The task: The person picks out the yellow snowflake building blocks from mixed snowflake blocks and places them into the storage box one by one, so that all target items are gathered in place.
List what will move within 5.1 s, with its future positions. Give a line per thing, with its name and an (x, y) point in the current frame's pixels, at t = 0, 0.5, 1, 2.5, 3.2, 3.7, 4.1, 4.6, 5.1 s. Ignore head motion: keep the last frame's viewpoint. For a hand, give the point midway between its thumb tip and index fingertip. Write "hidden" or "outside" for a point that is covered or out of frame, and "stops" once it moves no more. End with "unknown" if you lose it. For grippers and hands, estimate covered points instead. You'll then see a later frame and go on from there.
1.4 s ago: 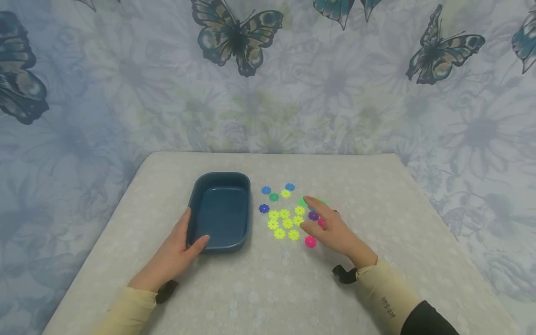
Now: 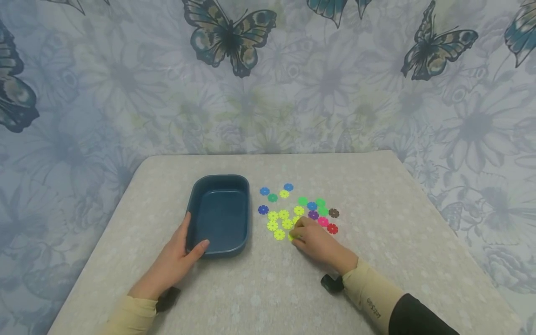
yellow snowflake block: (292, 236) (293, 237) (293, 238) (216, 188) (211, 205) stops
right hand: (284, 241) (285, 240) (285, 241) (208, 187) (205, 207) (202, 196) (250, 177) (293, 214) (303, 226)

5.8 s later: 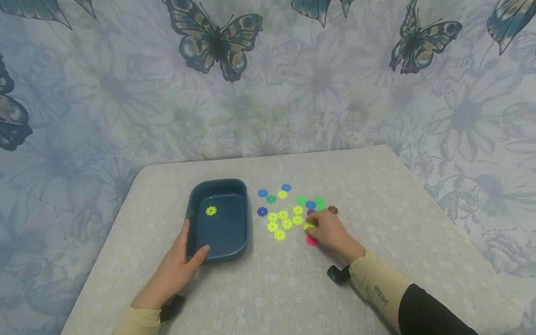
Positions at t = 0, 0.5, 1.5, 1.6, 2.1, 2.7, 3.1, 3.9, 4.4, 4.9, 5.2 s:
yellow snowflake block: (309, 226) (308, 227) (307, 228) (307, 228) (306, 223) (225, 193) (201, 205) (205, 218) (207, 225) (211, 225) (211, 225)
right hand: (299, 226) (299, 228) (303, 235) (301, 233) (297, 224) (217, 192) (194, 204) (201, 227) (200, 226) (210, 179) (252, 189)

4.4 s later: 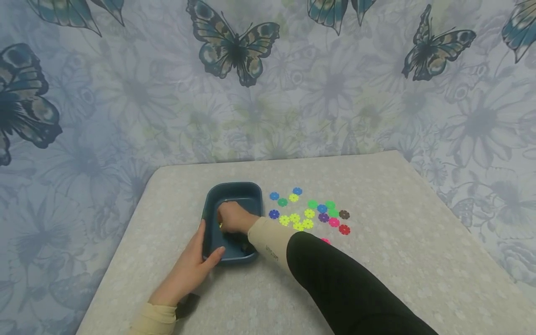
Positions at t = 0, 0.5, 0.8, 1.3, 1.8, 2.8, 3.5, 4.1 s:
right hand: (214, 226) (227, 180) (267, 191) (282, 237) (282, 240) stops

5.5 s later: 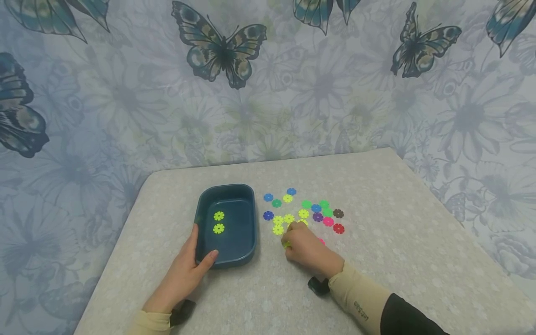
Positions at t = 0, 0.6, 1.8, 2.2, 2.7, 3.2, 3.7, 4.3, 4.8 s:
yellow snowflake block: (287, 244) (291, 243) (255, 202) (216, 198) (222, 204) (227, 210) (232, 216) stops
right hand: (283, 249) (277, 247) (246, 205) (208, 197) (221, 216) (221, 217) (213, 201) (262, 204) (292, 224)

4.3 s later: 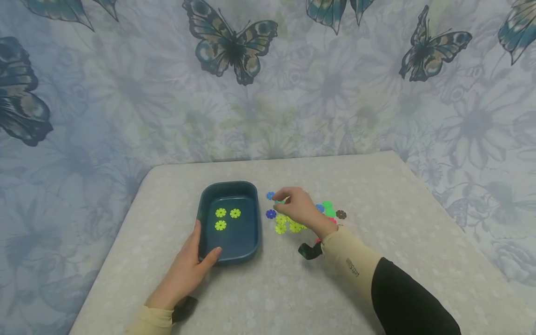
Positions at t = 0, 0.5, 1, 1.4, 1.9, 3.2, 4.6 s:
right hand: (267, 203) (296, 224) (296, 225) (296, 227) stops

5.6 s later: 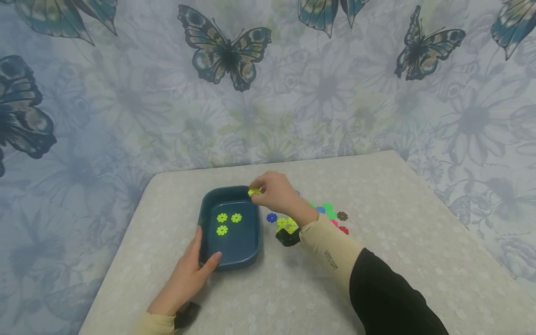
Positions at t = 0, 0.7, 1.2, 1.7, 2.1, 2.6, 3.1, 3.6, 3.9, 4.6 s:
yellow snowflake block: (254, 192) (225, 221) hidden hidden hidden hidden (238, 229) stops
right hand: (245, 194) (218, 221) (225, 230) (225, 230) (224, 231) (225, 229) (226, 196) (280, 207) (285, 230) (285, 236)

